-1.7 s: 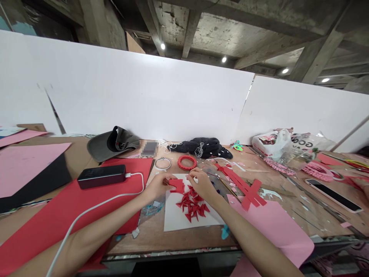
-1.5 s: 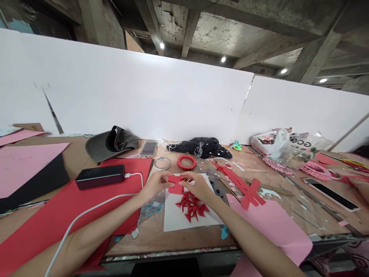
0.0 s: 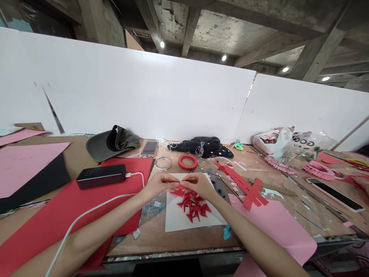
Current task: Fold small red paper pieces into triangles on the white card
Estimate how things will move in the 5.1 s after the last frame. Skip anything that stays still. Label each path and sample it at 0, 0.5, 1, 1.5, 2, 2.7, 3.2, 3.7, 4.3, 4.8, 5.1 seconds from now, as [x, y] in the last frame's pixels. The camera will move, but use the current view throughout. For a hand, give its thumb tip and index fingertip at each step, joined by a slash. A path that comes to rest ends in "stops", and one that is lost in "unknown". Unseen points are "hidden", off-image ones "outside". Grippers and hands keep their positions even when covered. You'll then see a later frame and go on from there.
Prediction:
left hand: [179, 185]/[181, 183] [180, 186]/[182, 188] [182, 183]/[182, 188] [177, 179]/[179, 179] [178, 182]/[178, 177] [179, 190]/[185, 173] [180, 184]/[180, 181] stops

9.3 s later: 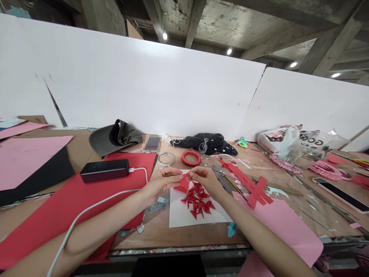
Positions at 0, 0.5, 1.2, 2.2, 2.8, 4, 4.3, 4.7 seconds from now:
small red paper piece: [186, 175] [185, 178] [184, 183] [186, 181] [184, 175] [183, 176] [185, 178] [185, 180]
left hand: [183, 178]/[182, 173] [183, 179]/[182, 175] [184, 181]/[185, 177] [186, 186]/[187, 182] [183, 178]/[183, 176] [185, 180]/[184, 177] [184, 179]/[185, 179] [182, 177]/[183, 176]
right hand: [191, 174]/[188, 176] [188, 179]/[188, 179] [189, 180]/[185, 182] [186, 182]/[187, 179] [187, 180]/[186, 172] [188, 178]/[187, 180] [189, 179]/[186, 180] [192, 180]/[184, 182]

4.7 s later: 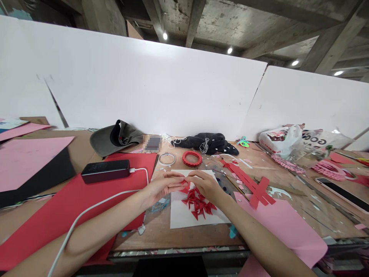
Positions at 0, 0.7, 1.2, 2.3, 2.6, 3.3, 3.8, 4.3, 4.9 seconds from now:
small red paper piece: [186, 181] [186, 179] [184, 180] [185, 176] [182, 176] [185, 175] [185, 176] [184, 182] [201, 179]
left hand: [183, 178]/[184, 176] [185, 180]/[186, 178] [186, 181]/[188, 180] [184, 177]/[185, 171] [184, 178]/[186, 171] [183, 176]/[185, 170] [185, 176]/[188, 172] [184, 180]/[183, 185] [183, 189]/[185, 177]
right hand: [193, 180]/[185, 182] [190, 178]/[189, 179] [189, 181]/[186, 182] [194, 178]/[184, 171] [192, 181]/[180, 174] [191, 172]/[191, 181] [189, 176]/[189, 182] [186, 183]/[187, 190] [197, 169]/[207, 180]

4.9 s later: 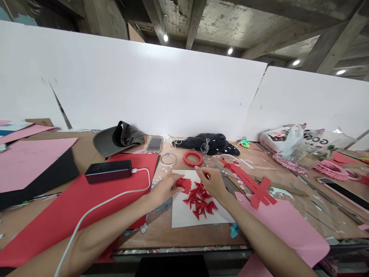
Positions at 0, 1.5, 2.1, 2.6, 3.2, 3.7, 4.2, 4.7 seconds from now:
left hand: [184, 188]/[186, 177] [185, 174]/[187, 180] [186, 183]/[187, 180] [186, 182]/[189, 182] [187, 181]/[189, 182] [187, 182]/[190, 184] [185, 177]/[189, 179] [188, 182]/[188, 186]
right hand: [198, 169]/[208, 180] [192, 180]/[189, 179] [189, 184]/[184, 180] [189, 182]/[187, 183] [190, 181]/[188, 182] [189, 181]/[188, 177] [192, 180]/[185, 179] [187, 182]/[186, 184]

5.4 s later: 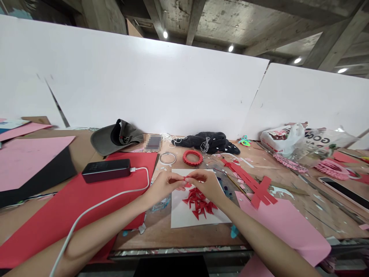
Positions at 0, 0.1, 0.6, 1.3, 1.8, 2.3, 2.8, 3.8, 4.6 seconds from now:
left hand: [187, 183]/[190, 183] [186, 183]/[190, 183] [186, 183]/[189, 187] [188, 183]/[186, 193] [187, 179]/[188, 184] [186, 178]/[186, 181] [187, 180]/[187, 182] stops

